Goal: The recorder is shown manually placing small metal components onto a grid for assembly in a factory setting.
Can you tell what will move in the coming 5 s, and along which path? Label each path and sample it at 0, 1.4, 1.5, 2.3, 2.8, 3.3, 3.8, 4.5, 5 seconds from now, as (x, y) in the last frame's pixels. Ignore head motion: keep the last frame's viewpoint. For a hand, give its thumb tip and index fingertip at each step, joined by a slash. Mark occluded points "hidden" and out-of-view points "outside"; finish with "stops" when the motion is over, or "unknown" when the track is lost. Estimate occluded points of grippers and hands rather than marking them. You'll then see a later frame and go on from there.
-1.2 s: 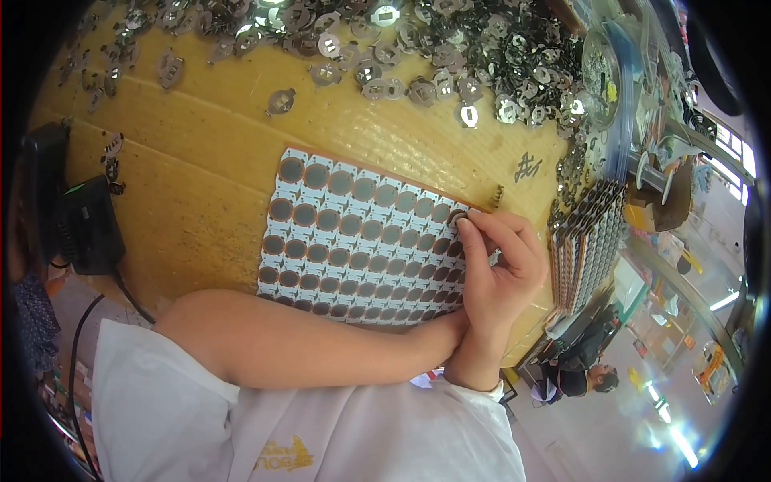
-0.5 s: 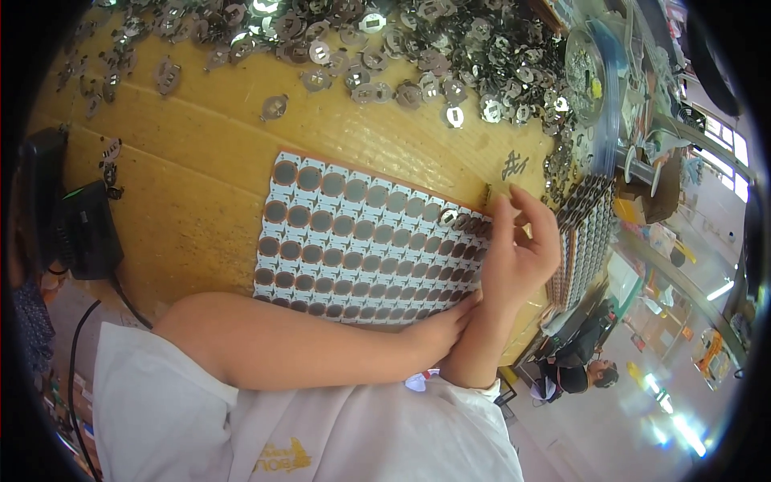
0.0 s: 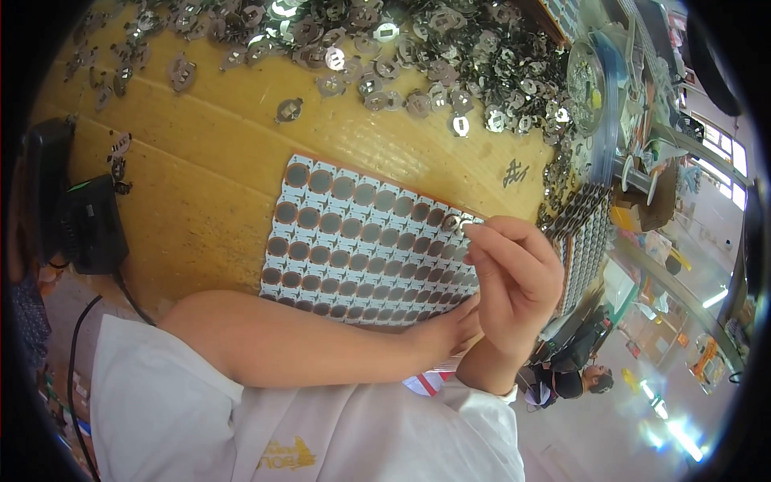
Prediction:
round metal battery clip: (467, 225) (437, 227) (436, 226) (438, 218) stops
round metal battery clip: hidden hidden hidden hidden (481, 140) (441, 210) (417, 208) stops
left hand: (457, 332)/(477, 326) (451, 320)/(464, 309) (452, 320)/(464, 309) (451, 344)/(479, 328) (450, 348)/(475, 329) (448, 323)/(474, 314) (451, 330)/(458, 317) (448, 326)/(469, 318) (451, 346)/(477, 329)
right hand: (481, 243)/(479, 223) (443, 228)/(453, 220) (443, 228)/(453, 220) (477, 206)/(485, 191) (491, 158)/(493, 138) (457, 218)/(457, 190) (433, 223)/(429, 209) (436, 217)/(445, 207) (470, 155)/(471, 142)

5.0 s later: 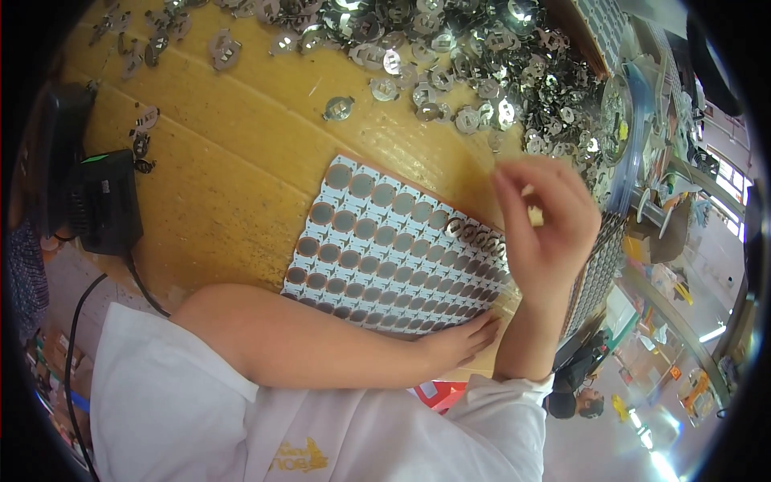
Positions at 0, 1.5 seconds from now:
right hand: (505, 176)/(508, 164) (476, 198)/(495, 170)

